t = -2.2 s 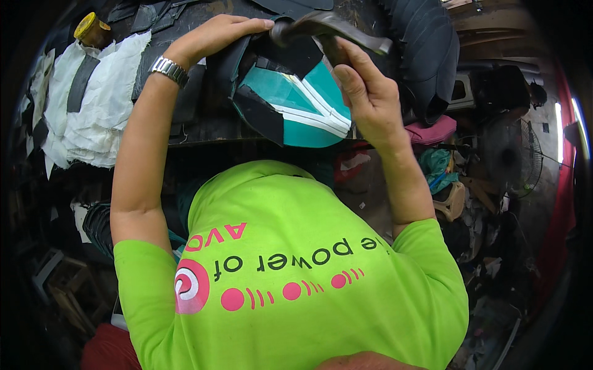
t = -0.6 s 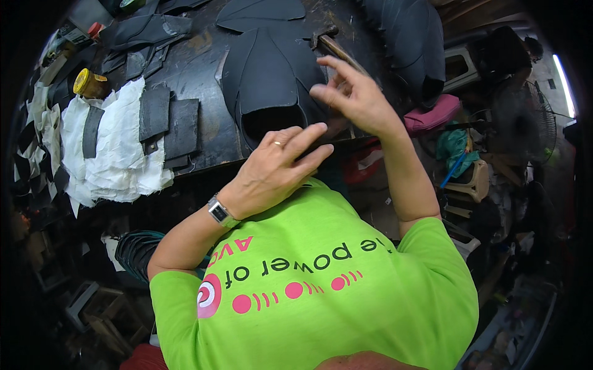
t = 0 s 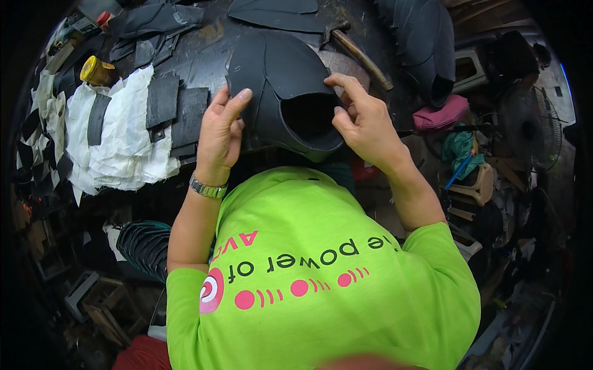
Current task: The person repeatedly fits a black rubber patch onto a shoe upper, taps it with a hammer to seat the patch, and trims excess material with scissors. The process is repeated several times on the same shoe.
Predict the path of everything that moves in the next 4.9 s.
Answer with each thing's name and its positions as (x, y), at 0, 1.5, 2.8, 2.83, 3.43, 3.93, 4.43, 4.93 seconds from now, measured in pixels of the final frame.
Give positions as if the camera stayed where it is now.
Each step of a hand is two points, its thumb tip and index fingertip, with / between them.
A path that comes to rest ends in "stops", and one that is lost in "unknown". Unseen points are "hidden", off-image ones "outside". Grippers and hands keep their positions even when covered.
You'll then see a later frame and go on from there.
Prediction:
black shoe upper with teal lining: (283, 92) (431, 58) (405, 13) (407, 13) (409, 21) stops
black notched shoe vamp piece: (276, 11) (276, 11) (276, 11) (276, 11) (271, 11) (284, 53) (344, 82) (327, 141)
long black stitched shoe heel piece: (158, 20) (158, 20) (158, 20) (158, 20) (155, 21) (154, 22) outside (275, 68)
left hand: (243, 91)/(243, 79) (297, 124)/(302, 115) (300, 138)/(305, 128) (300, 139)/(305, 129) (149, 25)/(147, 37) (135, 24)/(139, 31) outside (268, 67)/(265, 36)
right hand: (337, 110)/(327, 80) (448, 83)/(456, 66) (385, 35)/(423, 18) (386, 34)/(424, 16) (287, 6)/outside (322, 24)/(313, 21) (387, 78)/(379, 64) (334, 117)/(325, 103)

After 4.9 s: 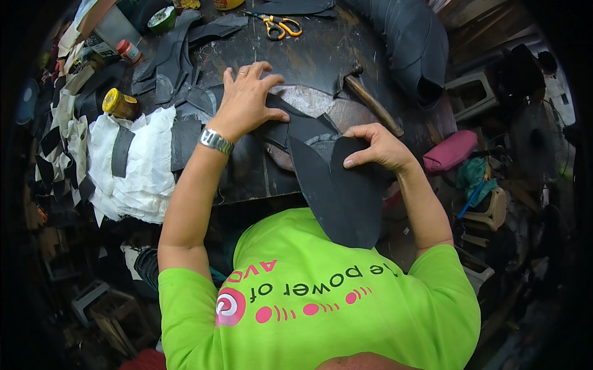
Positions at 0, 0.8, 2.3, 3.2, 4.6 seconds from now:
black notched shoe vamp piece: (341, 190) (363, 202) (340, 168) stops
long black stitched shoe heel piece: (292, 120) (273, 103) stops
left hand: (286, 114)/(282, 83) (321, 168)/(321, 152) (310, 166)/(301, 149) (311, 164)/(302, 148) (311, 159)/(306, 149)
right hand: (347, 166)/(339, 150) (364, 166)/(355, 155) (331, 147)/(328, 129) (332, 144)/(327, 129) (329, 141)/(327, 129)

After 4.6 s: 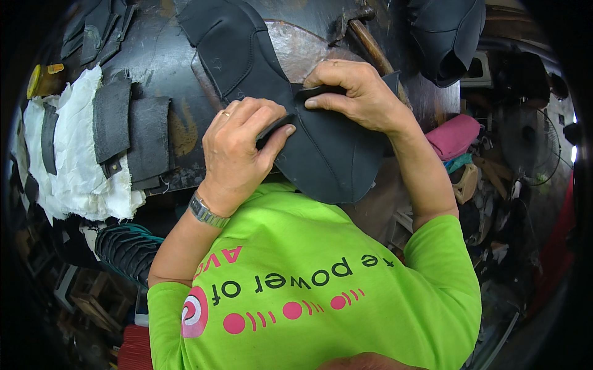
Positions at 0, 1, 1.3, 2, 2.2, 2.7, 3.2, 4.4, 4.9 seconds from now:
wooden-handled claw hammer: (371, 48) (371, 48) (371, 48) (371, 48) (371, 48) (371, 48) (370, 41) (370, 81) (379, 46)
black notched shoe vamp piece: (332, 148) (335, 150) (332, 155) (328, 152) (327, 145) (327, 134) stops
left hand: (286, 128)/(281, 115) (285, 128)/(280, 112) (285, 128)/(280, 111) (283, 125)/(279, 107) (281, 122)/(276, 103) (277, 115)/(271, 96) (280, 115)/(274, 96) (279, 116)/(269, 95) (280, 121)/(272, 109)
right hand: (313, 102)/(312, 86) (315, 93)/(311, 82) (330, 106)/(324, 99) (302, 86)/(305, 59) (291, 81)/(302, 39) (391, 53)/(393, 34) (365, 43)/(363, 25) (360, 105)/(349, 88) (359, 57)/(372, 22)

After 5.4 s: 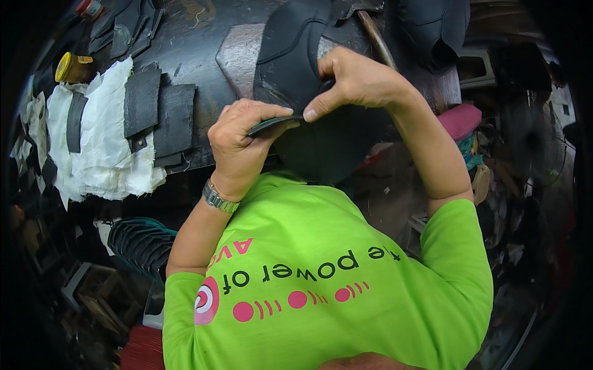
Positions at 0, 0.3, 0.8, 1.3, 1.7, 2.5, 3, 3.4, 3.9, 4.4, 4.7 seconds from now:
black notched shoe vamp piece: (324, 143) (325, 158) (321, 171) (316, 176) (317, 170) (330, 142) (325, 132) (332, 139) (326, 138) stops
long black stitched shoe heel piece: (292, 51) (292, 59) (297, 69) (291, 74) (295, 75) (289, 20) (287, 41) stops
yellow and black scissors: hidden hidden hidden hidden hidden outside outside outside (357, 62) (330, 74) (331, 85)
left hand: (288, 122)/(284, 111) (290, 129)/(281, 117) (271, 140)/(256, 133) (261, 138)/(246, 139) (268, 126)/(258, 126) (287, 110)/(282, 102) (281, 96)/(273, 93) (283, 92)/(276, 88) (283, 91)/(278, 85) stops
right hand: (312, 120)/(338, 92) (304, 139)/(342, 117) (305, 151)/(344, 139) (304, 162)/(333, 152) (301, 160)/(306, 148) (255, 75)/(246, 64) outside outside (396, 81)/(399, 57) (368, 95)/(366, 75) (364, 108)/(366, 91)

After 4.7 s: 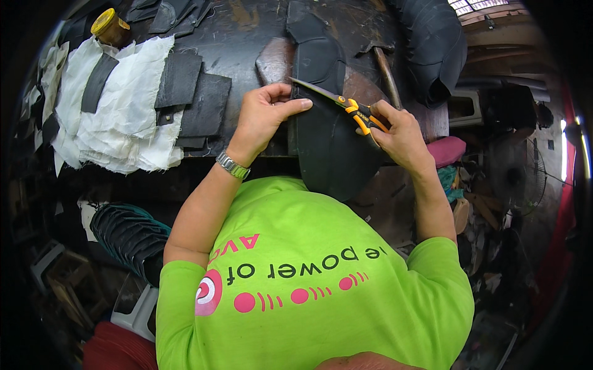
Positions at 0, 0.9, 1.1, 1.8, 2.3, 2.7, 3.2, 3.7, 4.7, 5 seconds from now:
wooden-handled claw hammer: (386, 76) (386, 76) (386, 76) (414, 70) (430, 67) (384, 127) (385, 127) (359, 109) (354, 141) (354, 125)
black notched shoe vamp piece: (335, 151) (343, 152) (344, 152) (339, 149) (338, 150) (334, 154) (336, 152) (326, 152) (328, 152) (324, 155)
long black stitched shoe heel piece: (319, 61) (321, 62) (321, 62) (313, 61) (311, 64) (310, 65) (308, 65) (306, 58) (297, 57) (293, 57)
yellow and black scissors: (348, 105) (368, 74) (366, 74) hidden hidden hidden hidden hidden hidden outside
left hand: (308, 104)/(304, 94) (312, 105)/(304, 96) (311, 104)/(304, 97) (303, 95)/(289, 87) (301, 94)/(284, 85) (300, 93)/(283, 86) (300, 99)/(286, 73) (295, 67)/(281, 53) (285, 68)/(272, 56) (279, 70)/(267, 58)
right hand: (370, 129)/(373, 115) (415, 82)/(407, 63) (414, 84)/(411, 70) (339, 7)/outside (411, 82)/(413, 65) (360, 137)/(365, 110) (369, 145)/(372, 121) (346, 129)/(344, 107) (356, 161)/(356, 140) (347, 135)/(348, 117)

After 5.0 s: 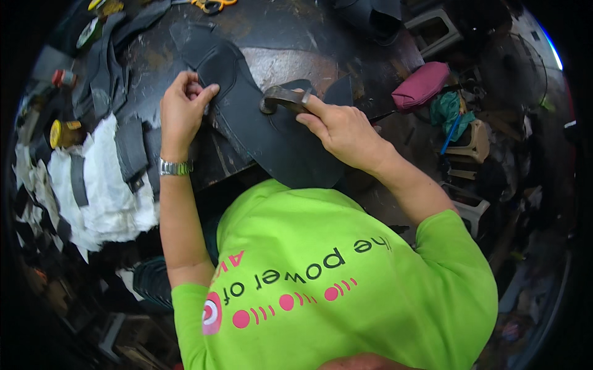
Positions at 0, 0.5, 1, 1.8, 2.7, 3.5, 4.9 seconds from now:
wooden-handled claw hammer: (301, 105) (300, 24) (313, 29) stops
black notched shoe vamp piece: (296, 143) (303, 134) (304, 141) (301, 166) (279, 165) (261, 172) (278, 152)
long black stitched shoe heel piece: (221, 69) (218, 49) (205, 78) (212, 43) (189, 69) (173, 104) (191, 94)
left hand: (213, 89)/(199, 84) (259, 95)/(247, 65) (304, 104)/(280, 94) (282, 152)/(244, 147) (239, 117)/(238, 111) (197, 108)/(207, 113) (235, 115)/(224, 121)
right hand: (300, 118)/(294, 98) (287, 31)/(292, 13) (266, 66)/(266, 48) (291, 25)/(279, 16) (259, 28)/(247, 17) (282, 156)/(268, 127) (288, 156)/(270, 129)

